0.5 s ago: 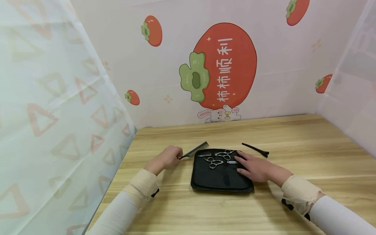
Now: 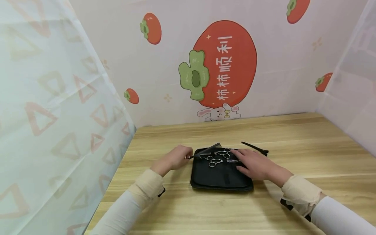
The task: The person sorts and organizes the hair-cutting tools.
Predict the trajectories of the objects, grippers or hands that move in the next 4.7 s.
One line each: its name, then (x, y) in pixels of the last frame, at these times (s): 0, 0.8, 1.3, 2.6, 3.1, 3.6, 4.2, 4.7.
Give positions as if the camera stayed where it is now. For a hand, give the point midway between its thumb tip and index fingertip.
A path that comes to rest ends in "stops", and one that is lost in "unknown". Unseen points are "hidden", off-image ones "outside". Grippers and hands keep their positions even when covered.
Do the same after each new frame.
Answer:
black tail comb: (206, 151) (223, 161) (225, 163) (256, 176) (252, 176) (251, 176) (252, 181) (240, 178)
left hand: (187, 159) (207, 163) (218, 165) (200, 169) stops
right hand: (232, 160) (230, 161) (229, 167) (254, 182) (253, 181) (252, 181) (249, 185) (239, 182)

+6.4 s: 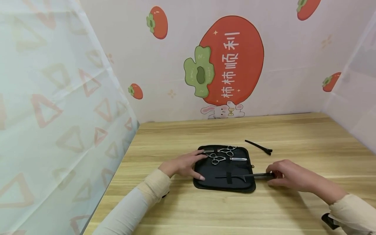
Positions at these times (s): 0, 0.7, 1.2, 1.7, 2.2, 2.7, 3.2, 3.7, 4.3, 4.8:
black tail comb: (245, 176) (237, 176) (233, 175) (229, 175) (226, 176) (225, 176) (222, 176) (225, 176) stops
right hand: (263, 181) (256, 183) (255, 181) (248, 180) (244, 180) (245, 182) (242, 185) (247, 182) (247, 178) (247, 178)

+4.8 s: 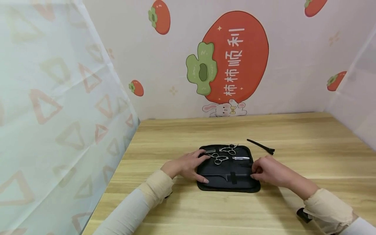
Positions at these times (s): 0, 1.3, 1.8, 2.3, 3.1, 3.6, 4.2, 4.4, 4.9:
black hair clip: (261, 146) (261, 146) (261, 146) (261, 146) (261, 155) (245, 162) (233, 168) (228, 167) (225, 161)
right hand: (249, 178) (249, 175) (264, 148) (266, 151) (264, 160) (249, 168) (234, 172) (228, 171) (223, 172)

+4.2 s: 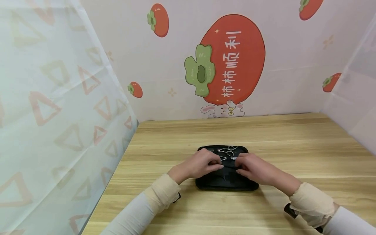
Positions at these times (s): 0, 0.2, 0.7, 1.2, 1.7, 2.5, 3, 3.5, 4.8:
black hair clip: (231, 168) (226, 167) (223, 161) (219, 157) (220, 165) (219, 172) (222, 175) (222, 175) (225, 178)
left hand: (220, 169) (223, 168) (223, 166) (213, 165) (213, 164) (210, 174) (211, 175) (211, 176) (220, 180)
right hand: (232, 172) (226, 171) (221, 172) (235, 168) (242, 167) unknown

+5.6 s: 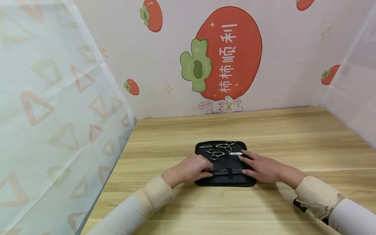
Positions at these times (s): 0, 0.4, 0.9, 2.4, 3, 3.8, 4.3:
left hand: (207, 176) (213, 176) (209, 171) (198, 151) (199, 151) (201, 147) (206, 151)

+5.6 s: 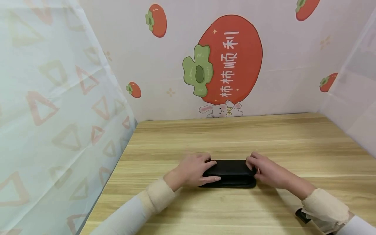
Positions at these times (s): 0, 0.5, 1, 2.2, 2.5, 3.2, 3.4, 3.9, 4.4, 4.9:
right hand: (252, 172) (250, 163) (250, 165) (253, 168) (255, 170) (258, 181) (256, 184) (243, 189) (229, 188) (229, 188)

